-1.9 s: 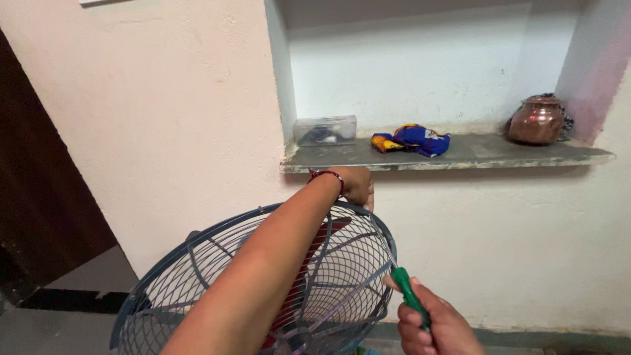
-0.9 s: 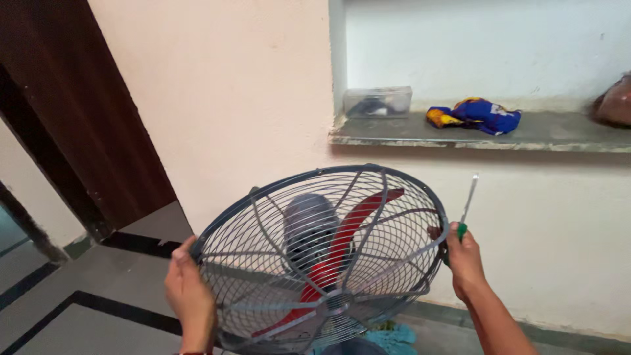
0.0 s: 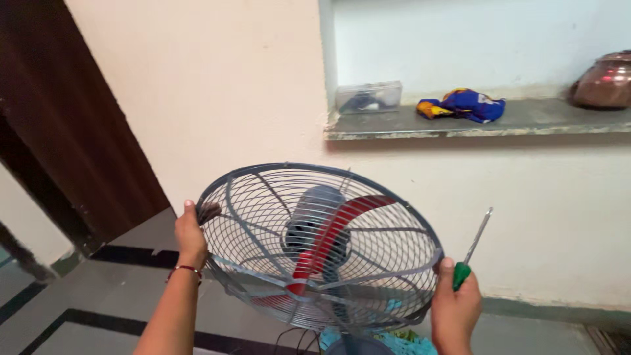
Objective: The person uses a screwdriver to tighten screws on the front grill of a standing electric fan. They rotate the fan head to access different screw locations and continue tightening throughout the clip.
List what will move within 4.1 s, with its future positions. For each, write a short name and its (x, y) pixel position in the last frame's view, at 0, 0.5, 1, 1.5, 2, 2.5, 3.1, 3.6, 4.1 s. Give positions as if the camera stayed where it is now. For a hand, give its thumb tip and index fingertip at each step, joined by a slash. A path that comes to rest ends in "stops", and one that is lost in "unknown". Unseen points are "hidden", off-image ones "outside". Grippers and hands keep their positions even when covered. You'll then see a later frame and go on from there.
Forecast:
green-handled screwdriver: (466, 260) (453, 307) (474, 276) (447, 267) (436, 288) (458, 273) (479, 279) (412, 271) (387, 247)
standing fan with red blades: (317, 248) (321, 257) (324, 253) (327, 257) (324, 258) (326, 253) stops
left hand: (188, 203)/(210, 210) (205, 187)/(222, 193) (203, 184)/(215, 190) (229, 158)/(237, 157) (233, 153)/(245, 153) (237, 158)/(247, 157) (250, 164)/(250, 154) (402, 312)/(388, 278) (348, 269)/(354, 247)
right hand: (447, 262)/(444, 270) (432, 307)/(435, 318) (453, 281)/(447, 285) (416, 275)/(429, 291) (400, 294)/(410, 292) (421, 270)/(434, 294) (447, 279)/(456, 283) (423, 283)/(389, 293) (409, 233)/(408, 212)

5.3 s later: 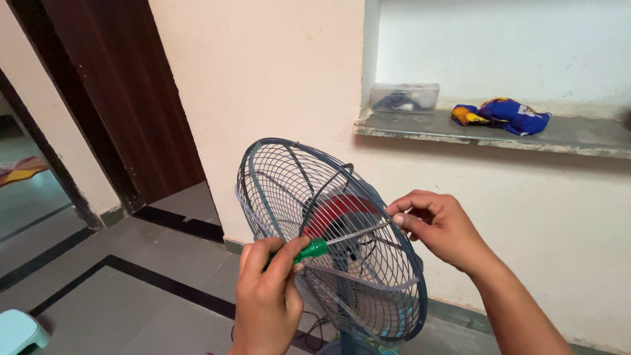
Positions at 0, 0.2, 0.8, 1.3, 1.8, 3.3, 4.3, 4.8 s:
green-handled screwdriver: (329, 243) (327, 242) (331, 244) (340, 250) (339, 250) (339, 251) (343, 255) (339, 249)
left hand: (293, 267)/(302, 238) (292, 268)/(301, 238) (292, 274)/(304, 242) (304, 282)/(323, 252) (318, 280)/(321, 251) (323, 273)/(327, 248) (312, 286)/(331, 255) (334, 265)/(320, 266)

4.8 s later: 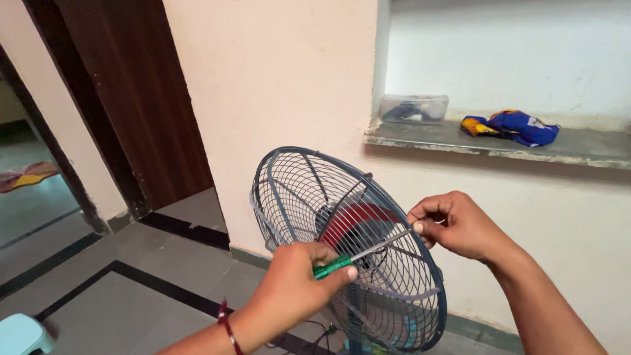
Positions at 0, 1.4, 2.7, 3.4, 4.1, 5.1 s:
green-handled screwdriver: (355, 257) (368, 275) (368, 279) (346, 275) (380, 288) outside
standing fan with red blades: (349, 246) (349, 245) (347, 246) (342, 249) (341, 237) (343, 222)
left hand: (350, 274)/(335, 275) (362, 285)/(360, 307) (364, 303)/(344, 275) (339, 300)/(334, 279) (368, 306)/(373, 287) outside
right hand: (413, 227)/(406, 227) (413, 227)/(408, 227) (414, 229)/(407, 227) (406, 230)/(396, 224) (432, 294)/(438, 266) (436, 336)/(439, 316)

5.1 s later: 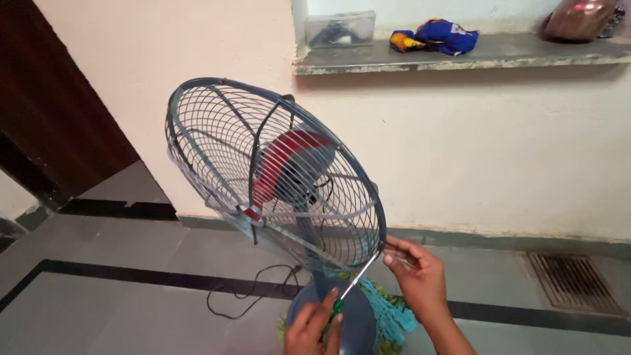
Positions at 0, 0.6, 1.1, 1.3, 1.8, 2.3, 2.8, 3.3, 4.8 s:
green-handled screwdriver: (345, 294) (350, 309) (349, 309) (349, 305) (348, 307) (349, 305) (351, 307) (354, 304) (342, 295)
standing fan with red blades: (279, 174) (275, 192) (275, 191) (276, 191) (275, 191) (276, 191) (274, 191) (275, 189) (278, 196)
left hand: (336, 319)/(333, 294) (344, 331)/(340, 306) (343, 331)/(339, 304) (344, 330)/(340, 303) (343, 330)/(339, 302) (344, 325)/(337, 303) (346, 326)/(339, 303) (350, 313)/(343, 296) (329, 301)/(328, 299)

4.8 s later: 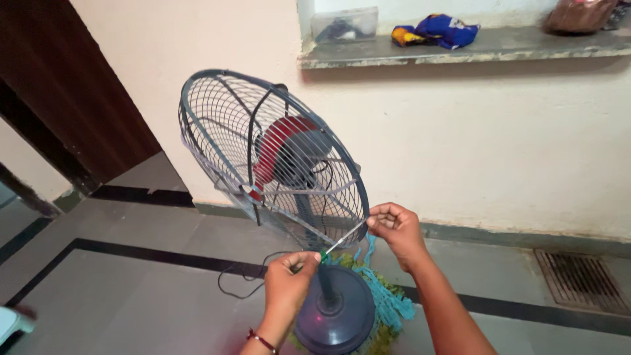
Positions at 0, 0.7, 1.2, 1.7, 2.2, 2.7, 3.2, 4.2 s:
green-handled screwdriver: (329, 250) (316, 257) (175, 101) (195, 92) (203, 96) (247, 207) (302, 272) (304, 268)
left hand: (317, 254)/(318, 254) (314, 271)/(300, 260) (196, 113)/(180, 98) (211, 102)/(196, 87) (217, 105)/(202, 86) (242, 223)/(250, 223) (299, 281)/(292, 265) (300, 281)/(294, 266)
right hand: (369, 220)/(369, 213) (368, 209)/(369, 202) (359, 195)/(374, 167) (330, 207)/(352, 177) (327, 219)/(360, 194) (366, 229)/(362, 220) (358, 235)/(355, 226) (355, 230)/(353, 226)

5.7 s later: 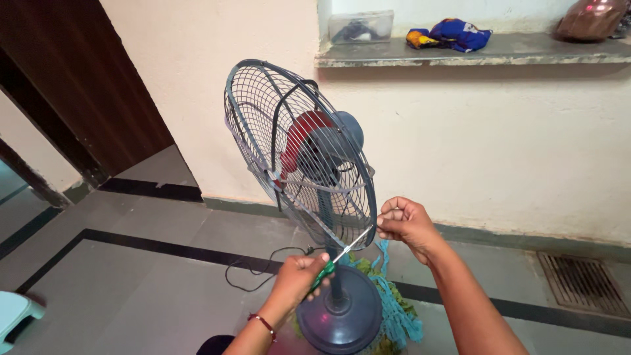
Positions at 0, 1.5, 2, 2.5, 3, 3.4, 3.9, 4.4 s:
green-handled screwdriver: (335, 260) (335, 244) (331, 249) (335, 258) (342, 252) (337, 264) (332, 249) (332, 247)
left hand: (327, 256)/(328, 277) (335, 258)/(325, 248) (333, 258)/(332, 246) (346, 269)/(329, 260) (344, 252)/(338, 262) (339, 270)/(338, 267) (331, 265)/(327, 251) (333, 264)/(327, 248)

